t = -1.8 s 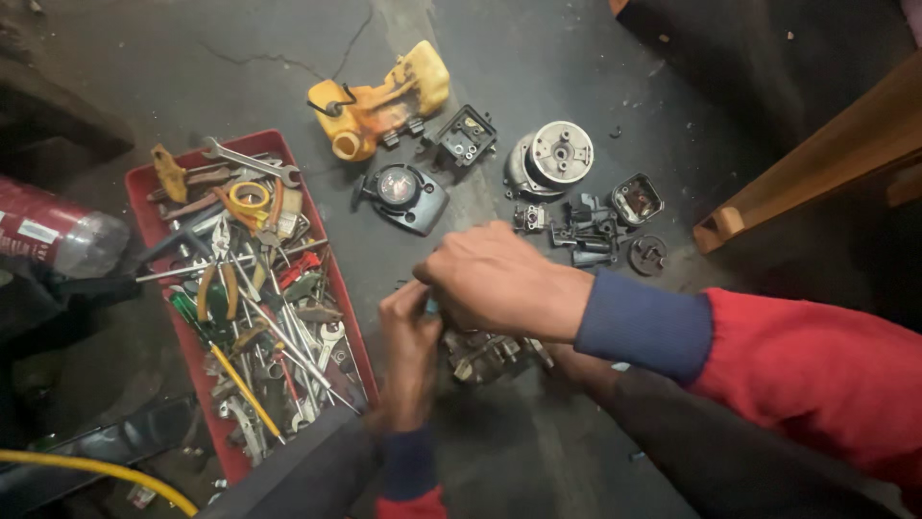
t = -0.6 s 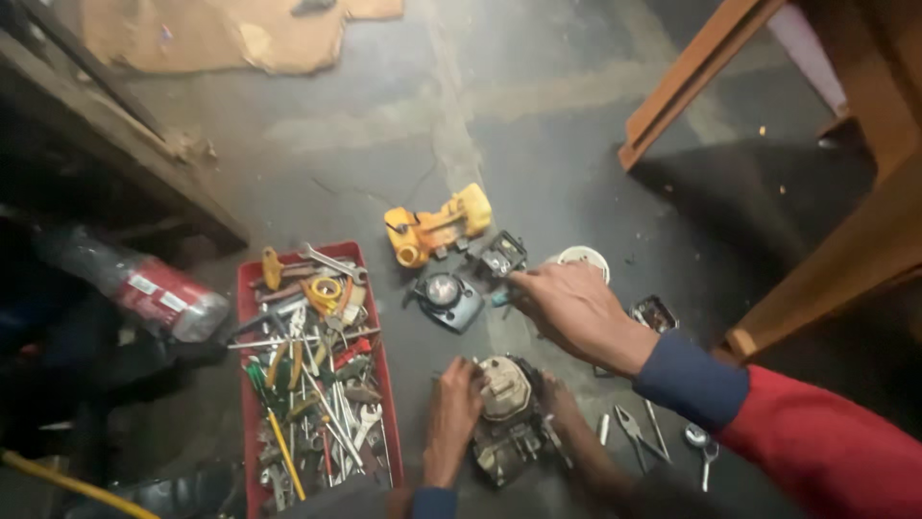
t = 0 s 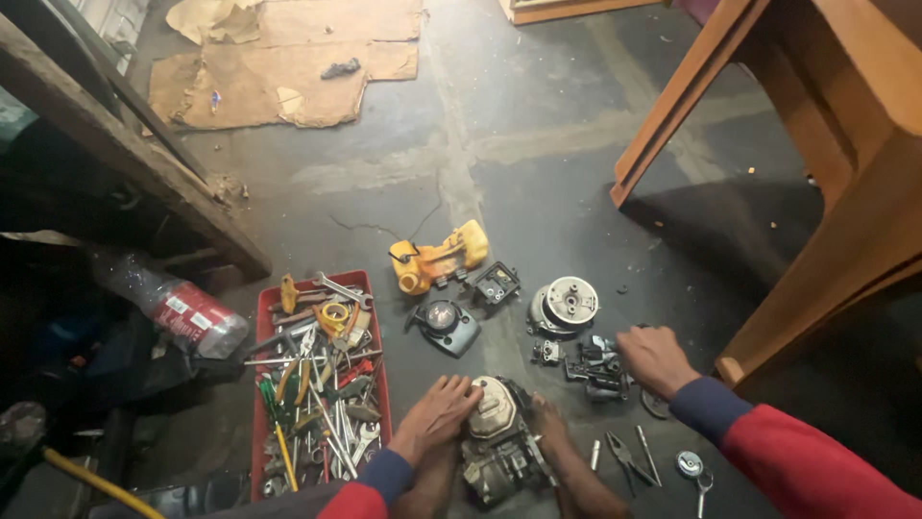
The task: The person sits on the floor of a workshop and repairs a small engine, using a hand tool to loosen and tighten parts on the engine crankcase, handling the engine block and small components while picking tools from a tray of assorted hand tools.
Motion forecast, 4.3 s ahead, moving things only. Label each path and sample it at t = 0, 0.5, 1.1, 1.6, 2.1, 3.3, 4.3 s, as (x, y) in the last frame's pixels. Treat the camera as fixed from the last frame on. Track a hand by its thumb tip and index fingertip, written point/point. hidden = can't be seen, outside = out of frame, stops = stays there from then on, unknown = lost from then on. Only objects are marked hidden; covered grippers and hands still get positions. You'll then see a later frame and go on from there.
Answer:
right hand: (621, 349)/(629, 350) (624, 351)/(631, 348) (520, 379)/(521, 389) (533, 381)/(521, 398) (531, 385)/(524, 403) (530, 385)/(522, 400) (528, 382)/(519, 395)

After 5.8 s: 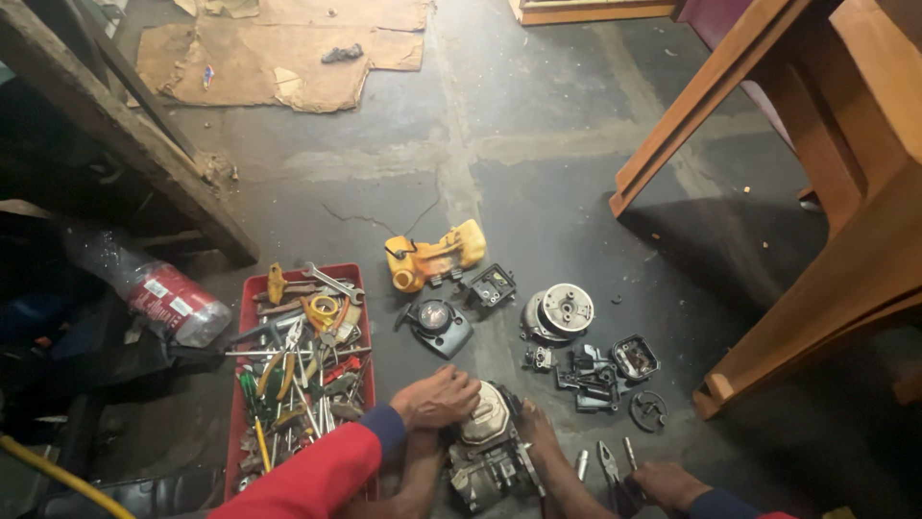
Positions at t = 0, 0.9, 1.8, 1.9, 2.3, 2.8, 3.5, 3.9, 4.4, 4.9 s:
silver engine cover: (483, 411) (483, 411) (484, 411) (485, 411) (489, 412) (484, 408) (400, 366) (395, 371) (414, 378) (412, 373)
left hand: (464, 400)/(466, 391) (467, 405)/(470, 397) (480, 462)/(494, 383) (482, 460)/(497, 382) (487, 460)/(500, 381) (481, 447)/(497, 380) (407, 356)/(428, 332) (402, 379)/(411, 337) (421, 378)/(437, 344) (415, 371)/(430, 335)
right hand: (519, 391)/(508, 403) (517, 387)/(507, 399) (522, 389)/(511, 402) (519, 397)/(513, 385) (522, 384)/(508, 391) (519, 388)/(509, 400) (503, 395)/(504, 391) (501, 394)/(510, 382) (510, 397)/(512, 400) (508, 404)/(513, 408)

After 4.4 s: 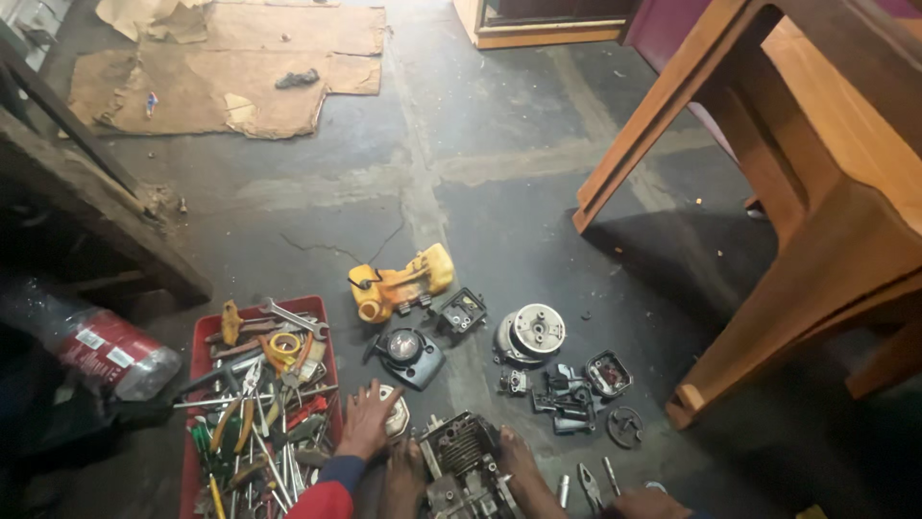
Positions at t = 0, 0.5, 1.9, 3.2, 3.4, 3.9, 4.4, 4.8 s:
left hand: (394, 410)/(409, 373) (388, 403)/(402, 363) (411, 422)/(398, 353) (405, 430)/(373, 376) (408, 434)/(365, 389) (362, 401)/(363, 417) (395, 428)/(387, 416) (445, 462)/(411, 463)
right hand: (488, 422)/(491, 425) (486, 430)/(492, 433) (485, 432)/(492, 423) (482, 414)/(488, 402) (502, 420)/(489, 414) (498, 459)/(480, 451) (634, 469)/(622, 448) (550, 456)/(558, 444)

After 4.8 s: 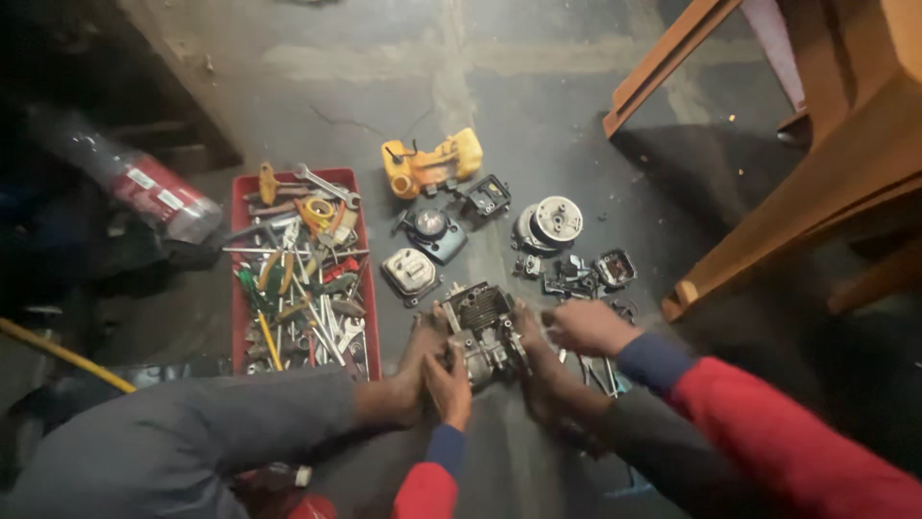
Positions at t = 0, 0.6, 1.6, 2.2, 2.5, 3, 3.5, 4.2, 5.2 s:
blue T-handle wrench: (614, 379) (614, 379) (614, 379) (614, 379) (614, 379) (614, 379) (623, 401) (606, 394) (589, 363)
small metal engine block: (483, 333) (477, 334) (482, 340) (510, 335) (510, 329) (509, 325) (509, 329) (514, 325) (509, 335)
left hand: (456, 331)/(424, 333) (445, 335)/(473, 339) (468, 314)/(442, 322) (488, 303)/(488, 296) (481, 295)/(476, 279) (474, 287)/(475, 284) (478, 289)/(479, 288) (486, 292)/(481, 281) (480, 306)/(461, 305)
right hand: (550, 333)/(558, 326) (494, 324)/(519, 283) (494, 309)/(506, 305) (549, 317)/(564, 311) (503, 363)/(524, 351) (514, 378)/(525, 368) (616, 376)/(625, 368) (594, 371)/(608, 362) (579, 371)/(589, 352)

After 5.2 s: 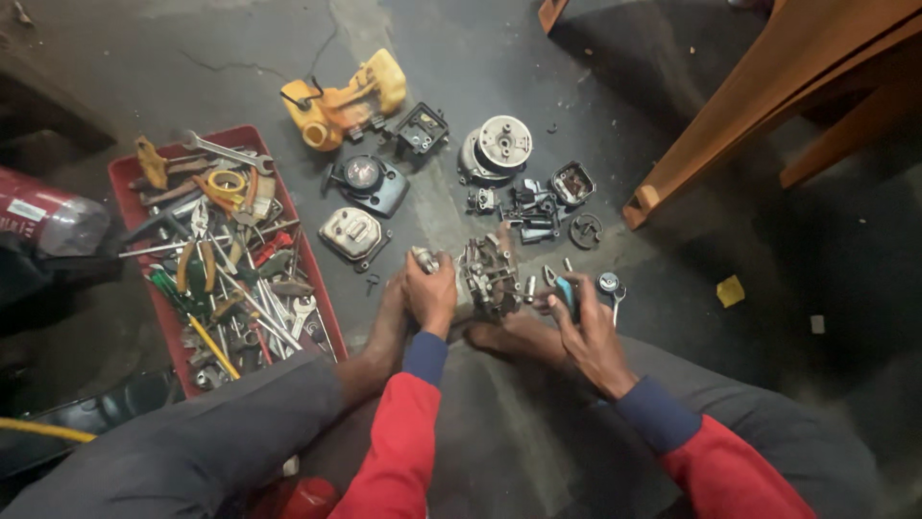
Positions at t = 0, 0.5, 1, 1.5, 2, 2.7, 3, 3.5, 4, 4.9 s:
blue T-handle wrench: (562, 293) (563, 289) (545, 276) (550, 282) (558, 288) (541, 292) (538, 283) (519, 273) (514, 291) (510, 287)
left hand: (442, 251)/(423, 254) (445, 250)/(425, 253) (454, 252)/(429, 252) (460, 256)/(442, 257) (463, 244)/(435, 238) (488, 286)/(500, 268) (511, 297)/(523, 289) (499, 292)/(505, 276) (479, 295)/(501, 279) (493, 296)/(496, 281)
right hand: (553, 301)/(560, 279) (554, 293)/(562, 270) (533, 290)/(533, 292) (556, 307)/(540, 297) (527, 308)/(547, 235) (554, 305)/(530, 284) (543, 301)/(543, 272) (529, 288)/(539, 263) (523, 305)/(514, 291) (523, 294)/(534, 271)

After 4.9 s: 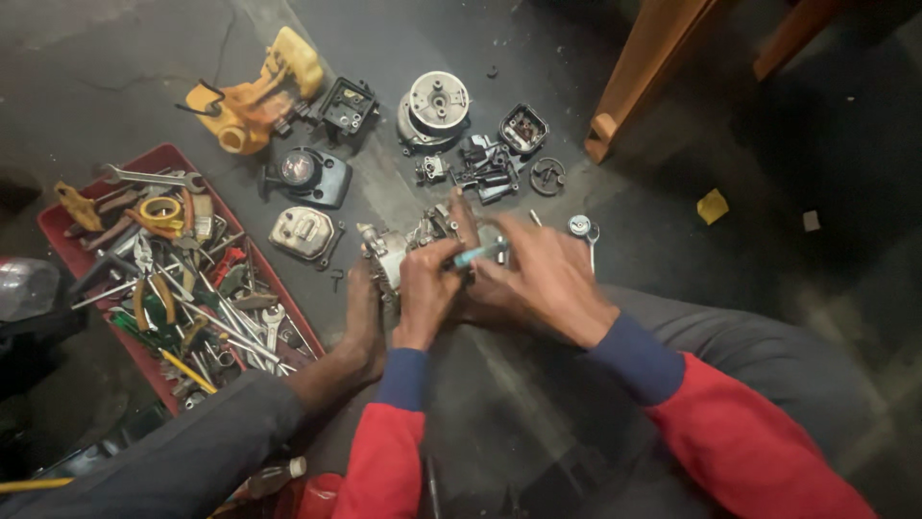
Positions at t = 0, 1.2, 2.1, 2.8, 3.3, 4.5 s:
blue T-handle wrench: (473, 255) (493, 236) (475, 247) (472, 248) (468, 245) (470, 267)
left hand: (464, 264)/(465, 249) (472, 257)/(486, 241) (468, 257)/(461, 248) (470, 261)/(465, 242) (465, 256)/(459, 242) (455, 269)/(465, 249)
right hand: (486, 259)/(495, 233) (505, 244)/(502, 214) (489, 259)/(494, 227) (490, 264)/(477, 238) (480, 256)/(488, 224) (481, 264)/(462, 240)

